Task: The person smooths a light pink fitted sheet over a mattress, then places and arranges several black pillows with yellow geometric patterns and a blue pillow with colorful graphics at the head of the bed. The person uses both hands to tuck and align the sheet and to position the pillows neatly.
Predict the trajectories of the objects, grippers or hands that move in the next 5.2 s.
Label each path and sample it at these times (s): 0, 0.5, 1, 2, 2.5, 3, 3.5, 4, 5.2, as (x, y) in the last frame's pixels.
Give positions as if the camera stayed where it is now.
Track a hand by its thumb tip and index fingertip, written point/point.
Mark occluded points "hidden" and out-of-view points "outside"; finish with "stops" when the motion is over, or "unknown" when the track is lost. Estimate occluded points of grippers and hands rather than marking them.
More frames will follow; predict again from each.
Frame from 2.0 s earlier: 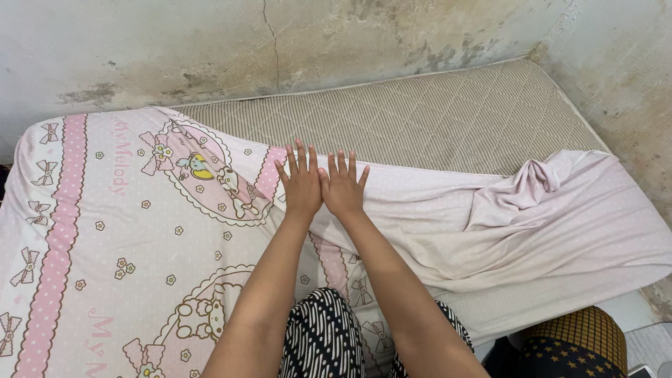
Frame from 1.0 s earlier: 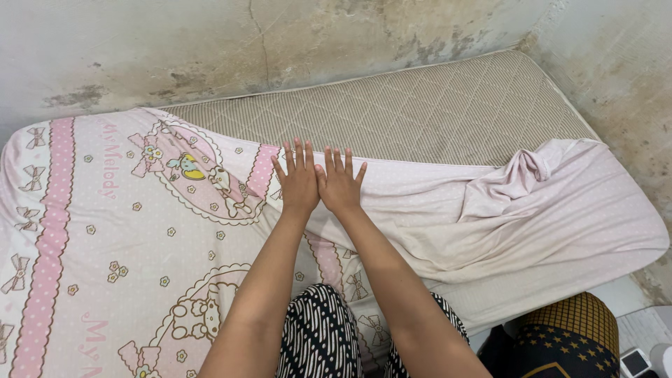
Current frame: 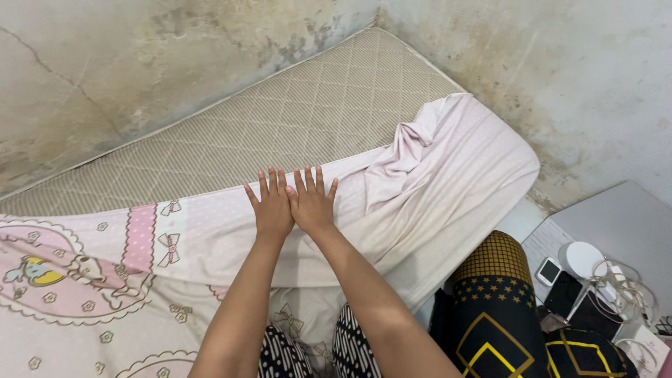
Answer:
light pink fitted sheet: (299, 257) (299, 257) (321, 206) (313, 186) (297, 179) (297, 181) (313, 184) (302, 184) (272, 129)
left hand: (291, 192)/(277, 169) (317, 198)/(308, 172) (296, 195)/(299, 186) (285, 168)/(263, 143) (243, 108)/(240, 104) (281, 142)/(267, 121) (311, 147)/(308, 131) (309, 149)/(307, 130) (224, 87)/(225, 68)
right hand: (287, 188)/(296, 169) (319, 176)/(325, 153) (333, 180)/(335, 170) (325, 167)/(333, 147) (312, 147)/(312, 134) (306, 152)/(313, 134) (313, 147)/(314, 131) (317, 118)/(320, 116) (306, 32)/(304, 37)

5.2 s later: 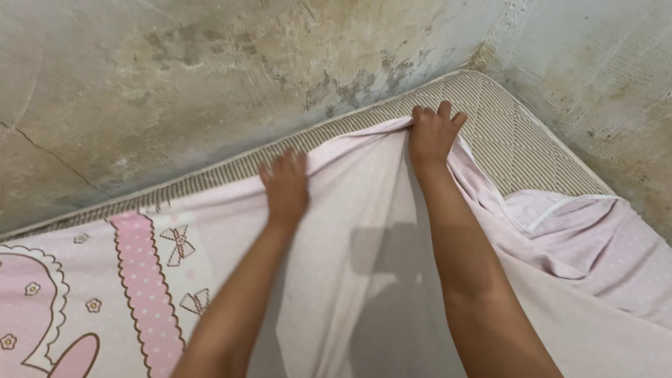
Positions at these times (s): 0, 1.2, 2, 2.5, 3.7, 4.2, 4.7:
light pink fitted sheet: (346, 268) (353, 298) (375, 280) (384, 258) (380, 275) (389, 265) (394, 258)
left hand: (293, 176)/(301, 152) (358, 231)/(350, 208) (397, 210)/(389, 183) (397, 208)/(393, 181) stops
right hand: (421, 119)/(417, 124) (359, 247)/(360, 222) (468, 206)/(482, 188) (459, 142)/(467, 130) (411, 175)/(415, 166) (422, 152)/(423, 144) (429, 136)/(432, 105)

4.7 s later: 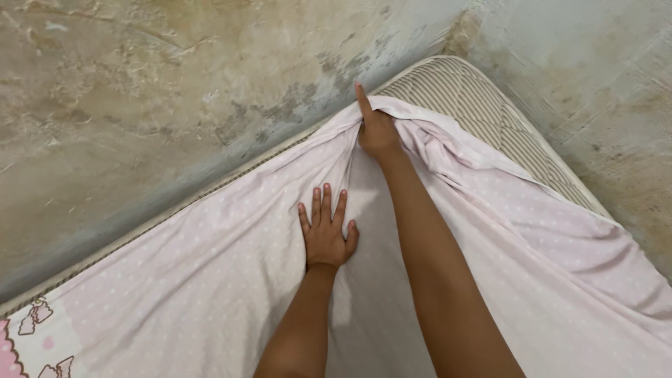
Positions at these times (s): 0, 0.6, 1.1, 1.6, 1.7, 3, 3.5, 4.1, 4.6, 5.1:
light pink fitted sheet: (362, 262) (356, 282) (350, 301) (350, 301) (350, 301) (392, 260) (400, 247) (406, 246) (407, 244) (403, 255)
left hand: (351, 221)/(342, 190) (359, 226)/(353, 193) (349, 224)/(352, 193) (349, 230)/(349, 198) (357, 231)/(356, 202) (421, 179)/(419, 154) (445, 182)/(439, 154) (439, 184)/(435, 155) (445, 185)/(440, 157) (441, 186)/(433, 159)
right hand: (366, 124)/(360, 85) (370, 237)/(386, 209) (355, 230)/(372, 204) (351, 232)/(370, 205) (359, 231)/(374, 202) (446, 164)/(454, 125) (442, 120)/(446, 115) (424, 108)/(432, 99) (451, 115)/(462, 95) (421, 128)/(428, 111)

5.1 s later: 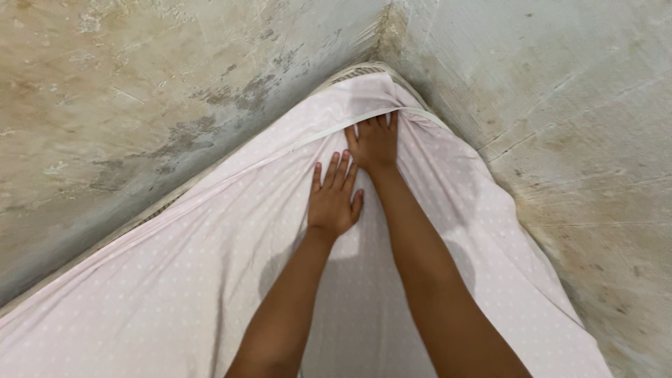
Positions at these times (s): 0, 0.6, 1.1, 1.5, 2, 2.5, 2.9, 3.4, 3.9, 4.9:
light pink fitted sheet: (341, 262) (351, 251) (349, 244) (331, 206) (317, 185) (320, 185) (322, 184) (320, 193) (302, 206) (224, 279)
left hand: (360, 193)/(354, 161) (359, 195)/(357, 163) (332, 139)/(312, 117) (291, 59)/(289, 57) (309, 44)/(312, 31) (312, 59)/(320, 68) (310, 67)/(297, 53) (299, 80)/(290, 66) (295, 83)/(285, 71) (132, 263)/(101, 239)
right hand: (346, 125)/(357, 107) (400, 148)/(421, 122) (408, 112)/(408, 105) (378, 51)/(386, 45) (385, 12)/(381, 15) (373, 23)/(369, 39) (373, 27)/(372, 39) (335, 91)/(342, 63) (318, 143)/(323, 116) (248, 177)/(255, 148)

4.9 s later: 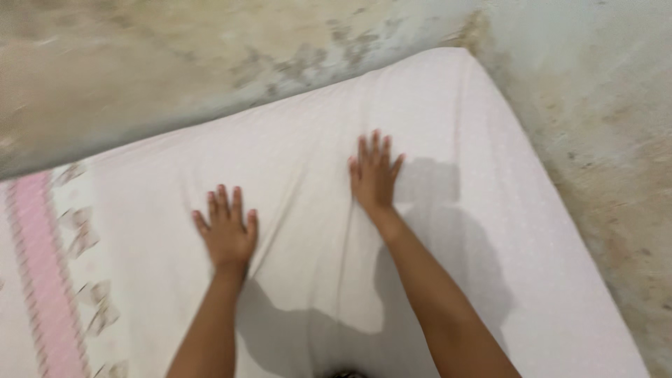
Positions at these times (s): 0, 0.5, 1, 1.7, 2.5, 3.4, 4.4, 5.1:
light pink fitted sheet: (315, 242) (268, 258) (261, 301) (260, 276) (258, 239) (373, 284) stops
left hand: (253, 210)/(236, 186) (219, 212)/(214, 212) (213, 207)/(193, 187) (193, 149)/(192, 149) (92, 144)/(91, 142) (204, 171)/(190, 149) (261, 255)/(240, 231) (362, 345)/(367, 323)
right hand: (351, 161)/(362, 137) (285, 206)/(286, 190) (274, 210)/(288, 183) (267, 151)/(273, 147) (267, 108)/(272, 113) (220, 213)/(220, 188) (331, 236)/(348, 213) (357, 367)/(374, 340)

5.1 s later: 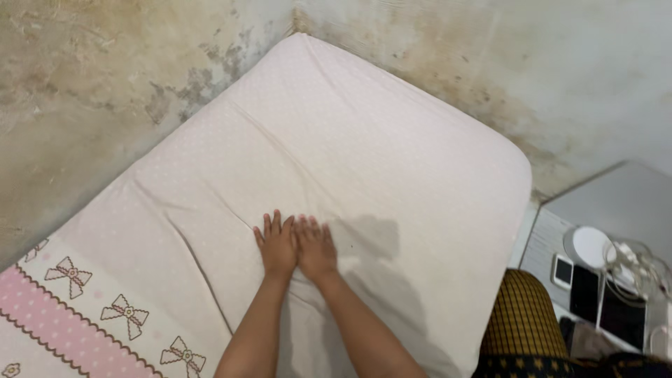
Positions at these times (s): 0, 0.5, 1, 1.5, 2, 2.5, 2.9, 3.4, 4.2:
black pillow with yellow squares: hidden outside outside outside outside outside outside outside (407, 273)
left hand: (295, 231)/(290, 218) (375, 282)/(378, 250) outside outside outside outside (272, 333)/(289, 328) (341, 297)/(302, 270) (325, 246)/(306, 215)
right hand: (299, 244)/(300, 222) (377, 284)/(394, 259) outside outside outside outside outside outside/(528, 361) (490, 266)/(501, 246)

